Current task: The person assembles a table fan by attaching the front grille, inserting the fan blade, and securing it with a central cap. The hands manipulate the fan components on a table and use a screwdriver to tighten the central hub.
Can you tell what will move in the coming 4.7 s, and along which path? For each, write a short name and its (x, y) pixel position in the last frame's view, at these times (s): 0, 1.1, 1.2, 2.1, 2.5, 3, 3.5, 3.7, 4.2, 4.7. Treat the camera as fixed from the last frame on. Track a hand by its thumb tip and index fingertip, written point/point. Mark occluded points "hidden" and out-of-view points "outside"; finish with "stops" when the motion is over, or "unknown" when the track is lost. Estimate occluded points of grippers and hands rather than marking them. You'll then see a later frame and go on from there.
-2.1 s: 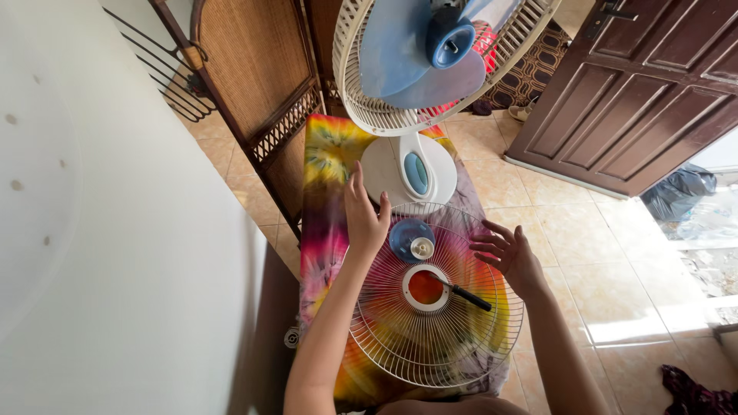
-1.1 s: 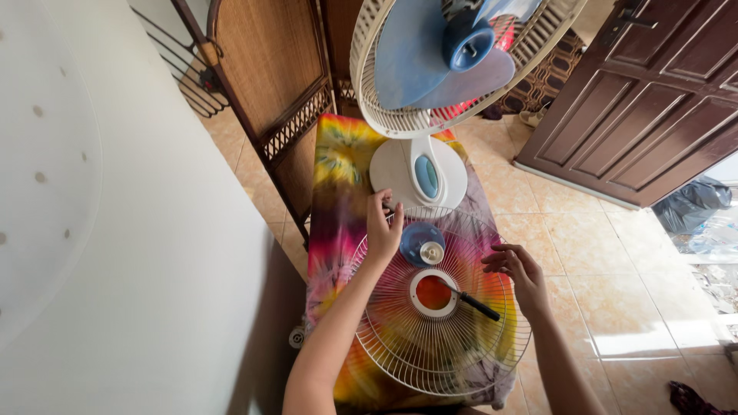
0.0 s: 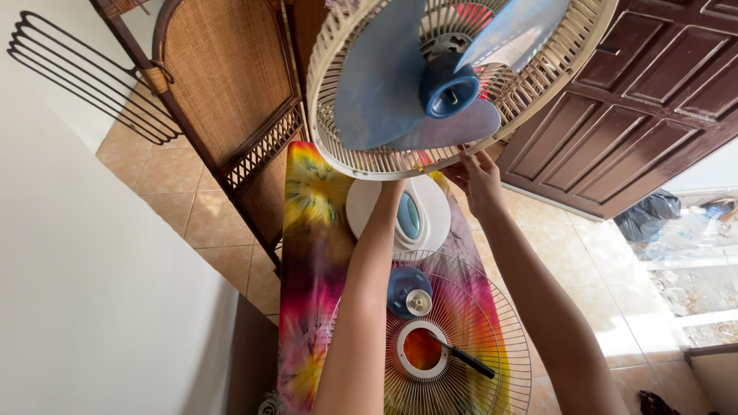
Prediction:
white table fan with rear guard: (444, 98) (438, 111) stops
blue fan blade: (449, 88) (449, 88) (449, 88) (457, 96) (456, 99) (457, 102) (455, 100) (450, 100) (453, 100) (442, 95)
left hand: (418, 142)/(409, 137) (417, 194)/(397, 172) (424, 223)/(402, 225) (468, 128)/(476, 61) (451, 136)/(426, 92) (470, 158)/(452, 135) (458, 105)/(457, 68) (456, 120)/(466, 72) (448, 137)/(434, 97) (352, 132)/(357, 124)
right hand: (466, 152)/(460, 145) (467, 165)/(461, 160) (468, 164)/(462, 157) (433, 243)/(445, 236) (433, 266)/(444, 248) (432, 266)/(443, 246) (432, 265)/(443, 245) (431, 265)/(442, 244) (432, 267)/(443, 244) (491, 142)/(505, 124)

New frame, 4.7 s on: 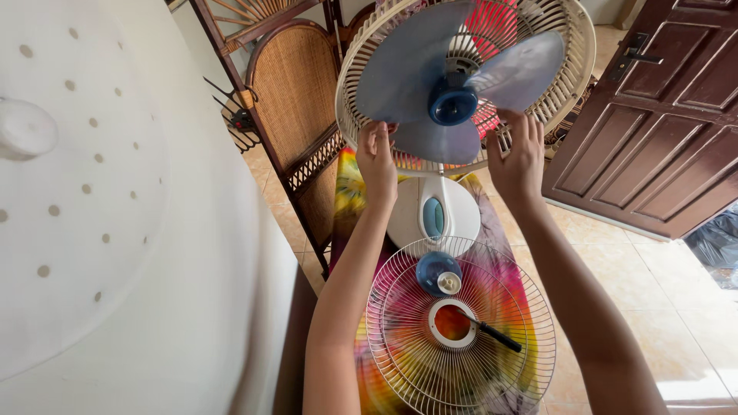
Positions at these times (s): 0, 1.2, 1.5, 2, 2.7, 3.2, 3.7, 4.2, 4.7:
white blade lock knob: (449, 282) (446, 282) (445, 283) (439, 255) (444, 260) (447, 261) (454, 267) (456, 275) (450, 273)
black-handled screwdriver: (494, 333) (494, 333) (494, 333) (491, 326) (479, 282) (481, 284) (483, 285) (475, 289) (472, 290)
left hand: (384, 129)/(387, 124) (454, 297)/(447, 263) (446, 295)/(442, 268) (446, 264)/(434, 241) (449, 269)/(449, 250) (451, 276)/(460, 259) (456, 286)/(457, 254) (459, 293)/(462, 263) (459, 280)/(452, 263)
right hand: (491, 135)/(500, 120) (470, 309)/(473, 276) (472, 305)/(475, 279) (481, 333)/(489, 316) (471, 285)/(471, 267) (476, 286)/(473, 273) (476, 288)/(473, 278) (470, 292)/(465, 282) (465, 290)/(461, 282)

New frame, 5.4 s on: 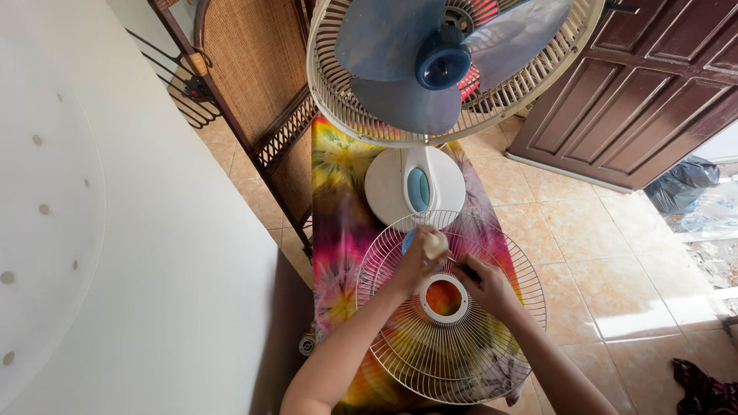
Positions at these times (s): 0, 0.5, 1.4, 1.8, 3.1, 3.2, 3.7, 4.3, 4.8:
white table fan with rear guard: (443, 78) (443, 78) (443, 78) (443, 78) (443, 78) (451, 66) stops
white blade lock knob: (435, 244) (423, 232) (460, 240) (455, 253) (606, 94) (587, 79) (580, 22) (475, 72) (464, 66)
black-handled screwdriver: (466, 270) (472, 267) (481, 296) stops
left hand: (452, 254)/(441, 235) (439, 245)/(422, 217) (453, 261)/(449, 237) (448, 263)/(447, 247) (333, 95)/(294, 71) (337, 91)/(302, 65) (355, 118)/(330, 85) (345, 122)/(321, 90) (349, 123)/(324, 88)
right hand: (459, 271)/(460, 265) (471, 274)/(471, 259) (473, 250)/(465, 235) (472, 258)/(459, 245) (607, 107)/(603, 95) (595, 88)/(593, 79) (588, 29)/(584, 26) (471, 88)/(491, 61) (460, 85)/(475, 60)

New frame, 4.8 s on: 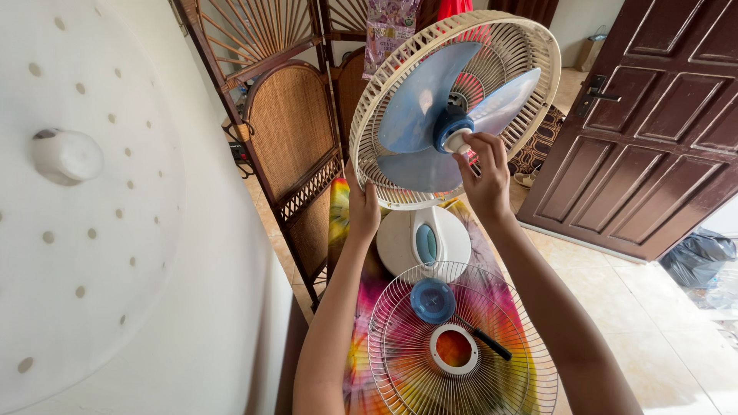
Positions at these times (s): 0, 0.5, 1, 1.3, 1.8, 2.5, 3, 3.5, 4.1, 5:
left hand: (368, 182)/(350, 156) (369, 183)/(350, 156) (429, 172)/(419, 144) (440, 119)/(416, 81) (437, 120)/(429, 121) (442, 120)/(434, 115) stops
right hand: (456, 154)/(465, 137) (456, 155)/(463, 138) (448, 153)/(464, 137) (452, 155)/(467, 140) (449, 156)/(463, 139) (447, 156)/(470, 147) (456, 139)/(464, 163) (453, 139)/(464, 161) (448, 151)/(466, 164) (460, 134)/(459, 177)

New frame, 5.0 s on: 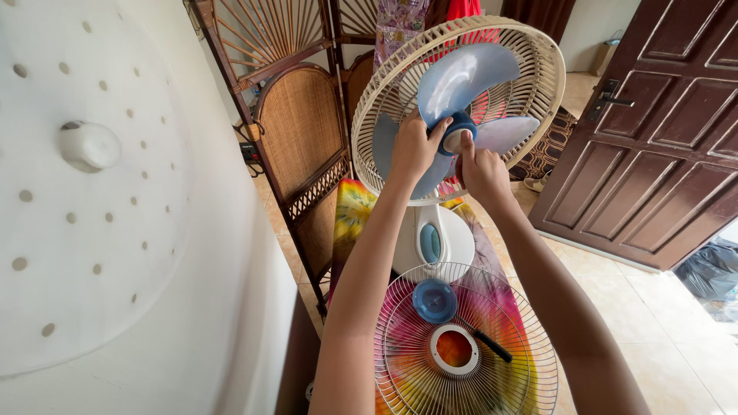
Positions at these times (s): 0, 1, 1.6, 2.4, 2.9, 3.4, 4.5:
white blade lock knob: (459, 139) (490, 219) (500, 148) (504, 151) (506, 153) hidden hidden
left hand: (450, 119)/(440, 115) (428, 137)/(422, 136) (440, 172)/(428, 150) (433, 158)/(432, 127) (433, 172)/(420, 159) (423, 169)/(416, 165) (376, 117)/(375, 105)
right hand: (464, 135)/(462, 177) (491, 216)/(485, 209) (493, 142)/(505, 116) (450, 171)/(449, 165) (498, 145)/(494, 132) (441, 156)/(463, 117) (439, 153)/(472, 119)

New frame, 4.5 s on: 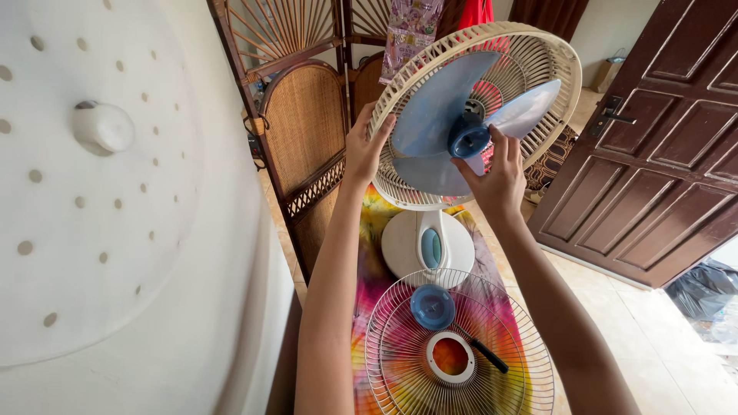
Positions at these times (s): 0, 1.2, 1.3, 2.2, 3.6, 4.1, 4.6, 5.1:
white blade lock knob: hidden hidden hidden (519, 254) (476, 265) (492, 272) (492, 181) (474, 152)
left hand: (394, 122)/(393, 110) (401, 125)/(400, 110) (402, 126)/(401, 112) (419, 202)/(393, 180) (462, 261)/(476, 265) (482, 273)/(491, 265) (438, 187)/(403, 161) (440, 176)/(433, 167)
right hand: (455, 161)/(492, 129) (458, 158)/(489, 119) (463, 163)/(480, 119) (548, 252)/(524, 225) (500, 303)/(496, 286) (496, 292)/(503, 271) (488, 189)/(502, 172) (471, 165)/(481, 148)

